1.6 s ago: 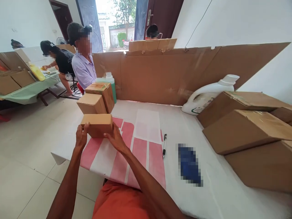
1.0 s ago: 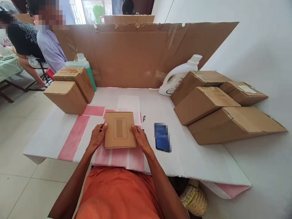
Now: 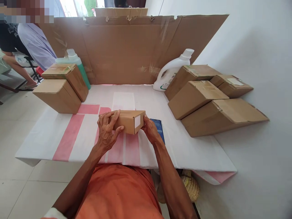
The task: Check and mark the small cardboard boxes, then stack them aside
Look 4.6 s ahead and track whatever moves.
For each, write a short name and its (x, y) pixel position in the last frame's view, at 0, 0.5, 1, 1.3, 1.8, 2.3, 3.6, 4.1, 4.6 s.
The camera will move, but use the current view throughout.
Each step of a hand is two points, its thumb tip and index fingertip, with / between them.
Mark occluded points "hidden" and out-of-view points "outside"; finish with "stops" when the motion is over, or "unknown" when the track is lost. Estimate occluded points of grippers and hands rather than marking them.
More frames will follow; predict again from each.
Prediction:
flat printed cardboard box: (125, 122) (116, 121) (120, 132) (121, 140) (117, 148) (121, 154) (119, 152) (121, 154) (120, 156)
black and clear pen: (137, 120) (137, 120) (137, 120) (137, 120) (137, 120) (137, 120) (140, 125) (138, 130) (132, 141)
left hand: (123, 127)/(120, 110) (104, 111)/(108, 111) (112, 118)/(116, 119) (119, 121)/(121, 118) (120, 127)/(115, 131) (118, 132)/(118, 120) (111, 134)/(112, 131) (115, 138)/(113, 128) (118, 144)/(112, 127)
right hand: (145, 114)/(137, 118) (136, 111)/(130, 112) (137, 122)/(138, 117) (127, 124)/(129, 121) (128, 129)/(127, 133) (121, 132)/(123, 133) (137, 125)/(142, 130) (138, 127)/(138, 130) (121, 138)/(120, 137)

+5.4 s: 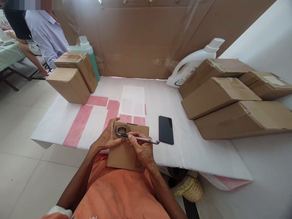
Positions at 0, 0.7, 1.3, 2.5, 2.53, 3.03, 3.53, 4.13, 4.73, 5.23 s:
flat printed cardboard box: (126, 149) (128, 147) (128, 139) (147, 112) (146, 114) (144, 118) (145, 118) (124, 115) (133, 119) (127, 115)
black and clear pen: (139, 138) (158, 121) (147, 112) stops
black smartphone: (166, 130) (166, 130) (166, 130) (136, 123) (131, 123) (126, 124) (127, 125) (140, 124) (163, 128) (164, 126)
left hand: (125, 139)/(120, 119) (123, 134)/(118, 119) (123, 130)/(112, 113) (129, 127)/(121, 108) (129, 127)/(121, 109) (121, 123)/(122, 112) (125, 127)/(122, 111) (129, 125)/(120, 108) (127, 121)/(120, 106) (112, 116)/(112, 109)
right hand: (129, 134)/(126, 137) (147, 113)/(144, 111) (156, 118)/(153, 110) (151, 118)/(129, 120) (147, 117)/(125, 120) (135, 118)/(121, 120) (135, 118)/(121, 121) (154, 119)/(132, 123) (167, 123)/(167, 132) (143, 121)/(141, 113)

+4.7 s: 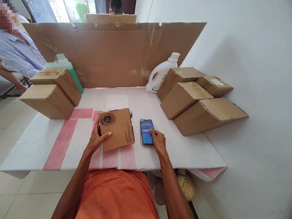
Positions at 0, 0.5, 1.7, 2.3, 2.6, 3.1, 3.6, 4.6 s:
flat printed cardboard box: (116, 129) (111, 125) (107, 127) (210, 155) (213, 151) (193, 123) stops
small cardboard box with a torn corner hole: (47, 102) (47, 102) (47, 102) (47, 102) (47, 102) (47, 102) (47, 102) (76, 109)
left hand: (112, 131)/(104, 117) (97, 129)/(97, 120) (98, 134)/(99, 135) (176, 167)/(174, 143) (185, 148)/(177, 130) (191, 136)/(174, 118) (175, 141)/(162, 119) (65, 121)/(72, 117)
right hand: (150, 127)/(151, 136) (127, 129)/(125, 120) unknown

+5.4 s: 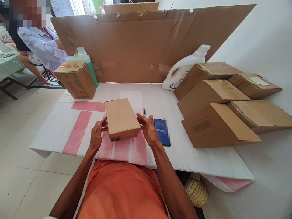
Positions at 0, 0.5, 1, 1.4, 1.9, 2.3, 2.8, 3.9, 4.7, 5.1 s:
small cardboard box with a torn corner hole: (122, 119) (123, 120) (127, 119) (126, 120) (131, 129) (131, 126) (134, 133) (129, 144) (124, 143) (124, 141)
black and clear pen: (145, 113) (145, 113) (145, 113) (145, 113) (145, 113) (145, 113) (145, 113) (145, 113) (144, 116) (159, 106)
left hand: (100, 122)/(108, 118) (106, 128)/(108, 117) (120, 126)/(108, 101) (116, 119)/(112, 107) (129, 132)/(124, 111) (116, 123)/(120, 111) (125, 125)/(123, 108) (120, 126)/(122, 118) (113, 124)/(116, 118) (111, 119)/(116, 116)
right hand: (149, 115)/(135, 115) (142, 123)/(131, 122) (147, 123)/(134, 122) (136, 132)/(144, 117) (146, 115)/(139, 114) (161, 112)/(144, 112) (143, 134)/(146, 125) (127, 125)/(135, 119) (141, 123)/(146, 126) (157, 115)/(155, 124)

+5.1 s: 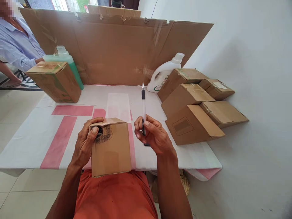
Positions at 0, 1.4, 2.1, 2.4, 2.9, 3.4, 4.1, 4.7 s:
small cardboard box with a torn corner hole: (111, 148) (114, 150) (117, 146) (118, 146) (119, 146) (115, 146) (116, 147) (118, 147)
black and clear pen: (144, 109) hidden (121, 142) (126, 143) hidden (140, 110) (136, 122) (136, 122)
black smartphone: (146, 144) (146, 144) (146, 144) (146, 144) (146, 144) (146, 144) (149, 131) (156, 139)
left hand: (96, 126)/(102, 122) (107, 139)/(104, 119) (110, 143)/(104, 116) (111, 142)/(104, 116) (110, 142)/(103, 116) (106, 143)/(101, 118) (107, 141)/(103, 117) (109, 139)/(104, 116)
right hand: (142, 120)/(141, 128) (149, 123)/(129, 121) (120, 132)/(116, 135) (120, 133)/(116, 137) (130, 125)/(127, 132) (137, 112)/(136, 118) (142, 139)/(153, 135) (150, 140)/(146, 136)

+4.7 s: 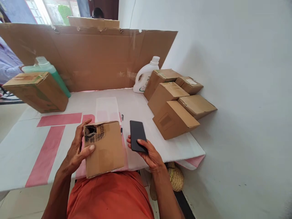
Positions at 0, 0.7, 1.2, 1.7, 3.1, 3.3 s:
small cardboard box with a torn corner hole: (104, 149) (117, 131) (117, 132) (95, 150) (97, 132) (104, 132)
black smartphone: (138, 136) (86, 156) (87, 158) (114, 150) (135, 133) (135, 133)
left hand: (95, 143)/(90, 121) (93, 146)/(89, 124) stops
right hand: (137, 138)/(134, 135) (119, 136)/(82, 165) (111, 142)/(85, 157) (138, 135)/(105, 150) (103, 157)/(105, 134) (107, 148)/(107, 136)

